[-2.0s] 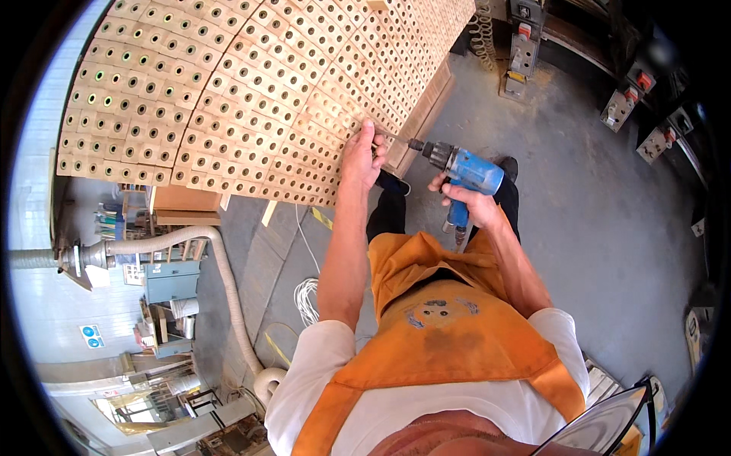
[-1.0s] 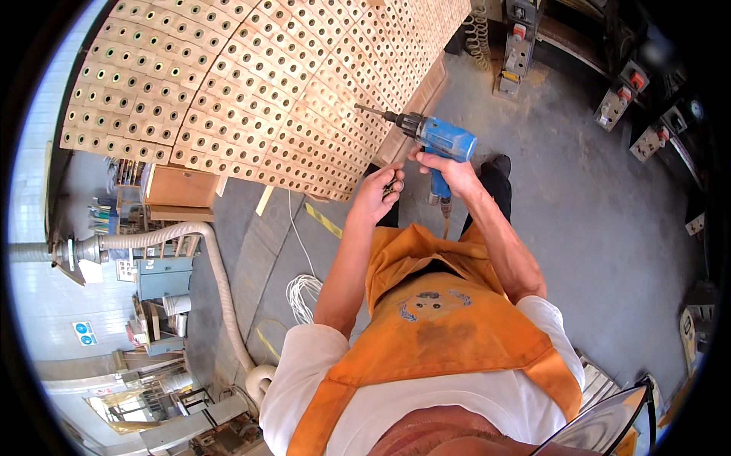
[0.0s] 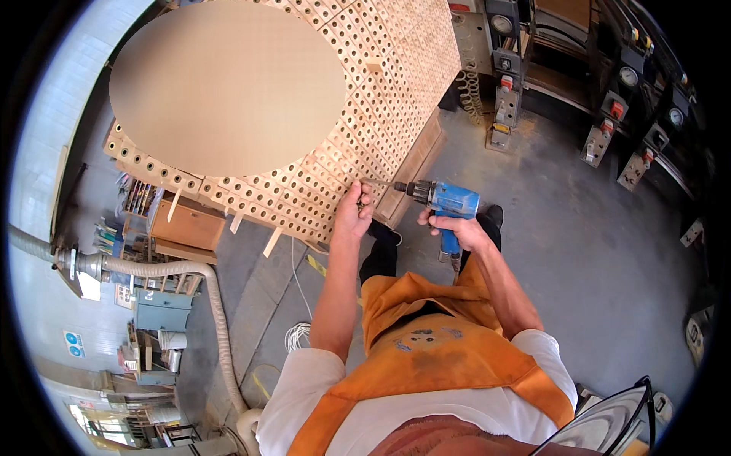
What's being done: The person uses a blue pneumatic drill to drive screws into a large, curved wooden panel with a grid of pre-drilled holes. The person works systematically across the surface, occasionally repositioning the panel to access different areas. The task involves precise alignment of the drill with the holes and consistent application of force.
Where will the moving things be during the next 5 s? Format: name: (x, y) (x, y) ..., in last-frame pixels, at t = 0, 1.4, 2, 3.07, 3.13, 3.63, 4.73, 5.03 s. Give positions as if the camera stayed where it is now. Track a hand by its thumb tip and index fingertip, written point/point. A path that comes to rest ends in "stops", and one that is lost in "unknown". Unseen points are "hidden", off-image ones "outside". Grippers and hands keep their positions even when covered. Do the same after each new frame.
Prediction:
blue pneumatic drill: (448, 198) (432, 192) (440, 209) (447, 212) (449, 213) (445, 221) (423, 211) (443, 218)
handful of brass screw inserts: (361, 203) (371, 218) (363, 193) hidden hidden hidden (360, 231) (353, 219)
left hand: (359, 182)/(366, 185) (366, 196)/(375, 191) (355, 172)/(368, 171) (362, 216)/(372, 217) (355, 206)/(365, 203) (354, 190)/(366, 195) (354, 208)/(365, 205) (345, 197)/(358, 197)
right hand: (433, 219)/(428, 210) (417, 210)/(413, 200) (421, 224)/(417, 214) (426, 225)/(422, 216) (431, 233)/(427, 223) (430, 241)/(425, 231) (407, 230)/(404, 218) (427, 239)/(422, 228)

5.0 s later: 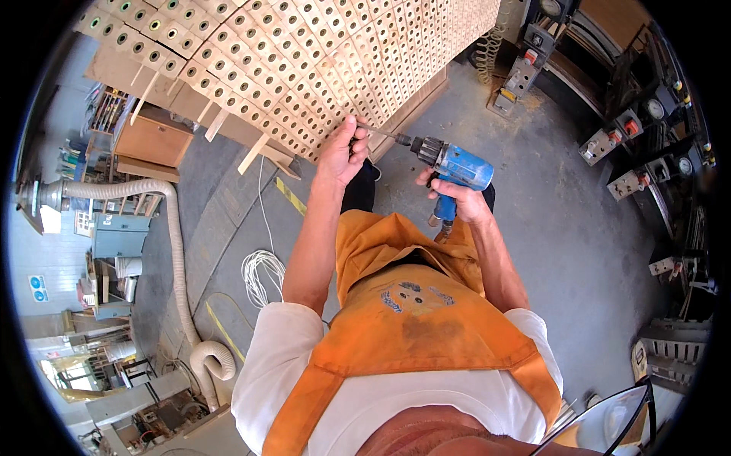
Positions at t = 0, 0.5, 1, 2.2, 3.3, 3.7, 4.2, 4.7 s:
blue pneumatic drill: (456, 164) (443, 164) (425, 153) (453, 184) (450, 188) (448, 177) (427, 151) (426, 148)
handful of brass screw inserts: (352, 144) (352, 130) (366, 171) (375, 185) hidden hidden (363, 145) (357, 158)
left hand: (349, 117)/(362, 121) (345, 105)/(362, 106) (367, 147)/(374, 149) (379, 171)/(388, 172) (362, 117)/(370, 129) (360, 105)/(375, 109) (362, 117)/(377, 116) (357, 131)/(368, 128)
right hand: (434, 183)/(429, 169) (418, 179)/(414, 167) (402, 169)/(400, 161) (432, 196)/(432, 184) (427, 203)/(427, 185) (422, 189)/(422, 174) (404, 169)/(401, 157) (404, 166)/(401, 154)

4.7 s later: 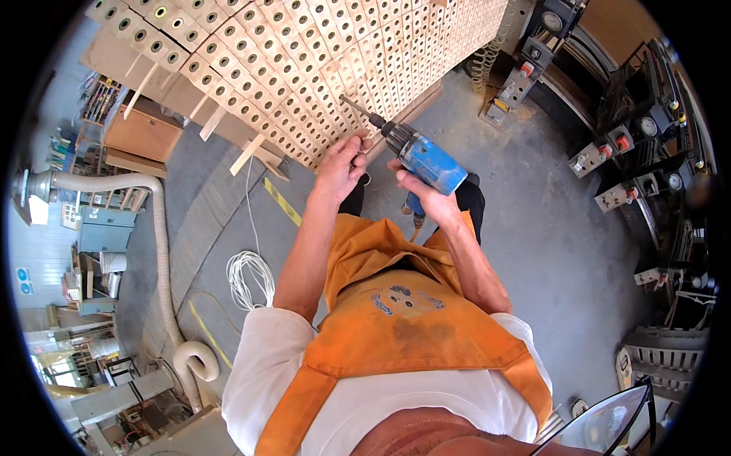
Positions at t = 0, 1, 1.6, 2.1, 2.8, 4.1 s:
blue pneumatic drill: (424, 158) (432, 149) (437, 151) (465, 171) (439, 135) (453, 141)
handful of brass screw inserts: (353, 164) (364, 149) (356, 163) (364, 163) (375, 161) (366, 105)
left hand: (354, 137)/(365, 135) (367, 124)/(379, 125) (363, 137)/(372, 135) (373, 110)/(385, 117) (373, 141)/(384, 152) (368, 80)/(380, 77)
right hand: (401, 176)/(399, 163) (411, 165)/(407, 155) (415, 167)/(414, 152) (444, 186)/(441, 172) (417, 153)/(415, 140) (428, 155)/(426, 144)

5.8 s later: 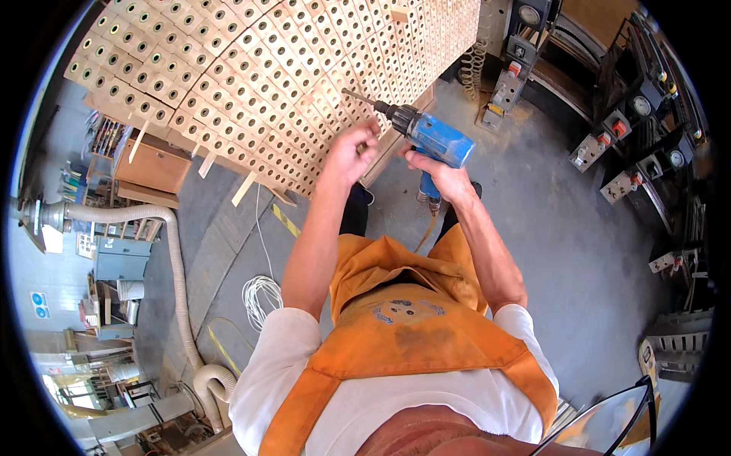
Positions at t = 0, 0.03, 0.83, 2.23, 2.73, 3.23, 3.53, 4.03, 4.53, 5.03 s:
blue pneumatic drill: (432, 136) (432, 136) (448, 163) (422, 143) (432, 164) (450, 170) (429, 171) (421, 151) (416, 150) (443, 174)
left hand: (369, 133)/(376, 126) (374, 143)/(381, 136) (337, 141)/(351, 146) (367, 173)/(378, 176) (329, 134)/(340, 131) (341, 127)/(354, 129) (334, 116)/(349, 115) (381, 174)/(391, 175) (363, 176)/(374, 177) (327, 135)/(342, 139)
right hand: (412, 156)/(409, 145) (412, 156)/(409, 145) (424, 182)/(419, 168) (402, 163)/(400, 154) (410, 182)/(407, 167) (426, 190)/(420, 179) (406, 188)/(403, 175) (399, 173)/(396, 164) (394, 171)/(392, 157) (420, 195)/(414, 182)

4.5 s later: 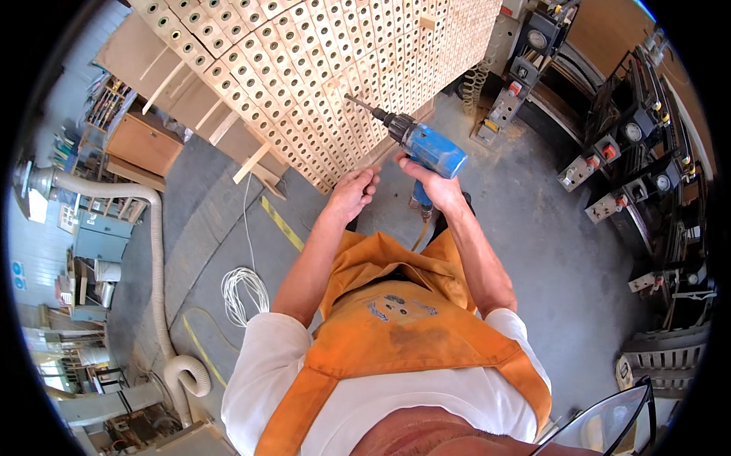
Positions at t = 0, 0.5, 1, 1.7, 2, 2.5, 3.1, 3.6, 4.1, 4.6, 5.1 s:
blue pneumatic drill: (427, 146) (451, 170) (423, 156) (434, 175) (451, 182) (423, 164) (419, 150) (451, 175) (452, 181) (429, 144) (424, 142)
left hand: (369, 168)/(379, 170) (343, 121)/(357, 127) (355, 136)/(363, 129) (339, 143)/(349, 136) (346, 132)/(355, 137) (337, 104)/(351, 100) (386, 218)/(391, 220) (342, 131)/(353, 130) (354, 119)/(367, 125) (364, 124)/(376, 128) (398, 278)/(399, 275)
right hand: (404, 162)/(403, 150) (428, 187)/(422, 175) (398, 174)/(398, 164) (411, 191)/(410, 174) (429, 199)/(424, 188) (399, 180)/(398, 167) (394, 167)/(393, 155) (424, 193)/(421, 177) (428, 195)/(424, 181) (405, 161)/(403, 151) (400, 159)/(400, 146)

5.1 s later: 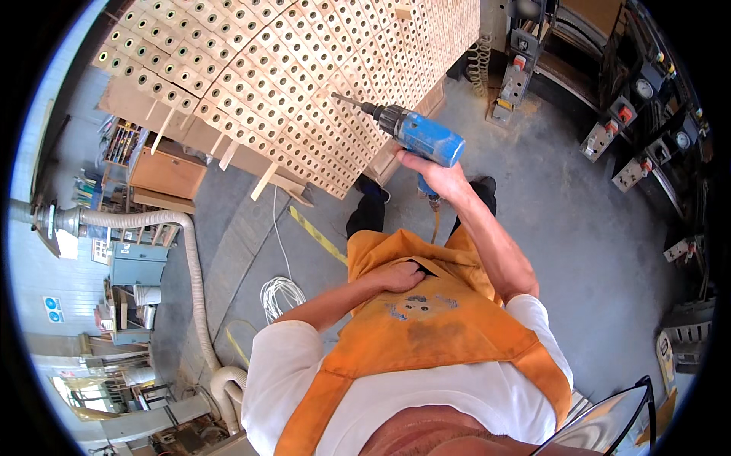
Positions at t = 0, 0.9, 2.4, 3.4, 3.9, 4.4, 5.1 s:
blue pneumatic drill: (421, 135) (483, 179) (474, 174) (448, 160) (426, 129) (427, 129) (467, 150)
handful of brass screw inserts: hidden hidden (375, 161) (360, 128) (365, 151) (380, 180) (354, 141)
left hand: (423, 273)/(426, 270) (422, 275)/(426, 270) (377, 141)/(388, 142) (356, 101)/(367, 99) (360, 124)/(373, 127) (382, 160)/(391, 162) (354, 112)/(365, 113)
right hand: (400, 156)/(399, 143) (464, 185)/(464, 179) (450, 191)/(447, 177) (425, 174)/(422, 161) (407, 150)/(406, 138) (407, 147)/(405, 136) (448, 170)/(441, 159)

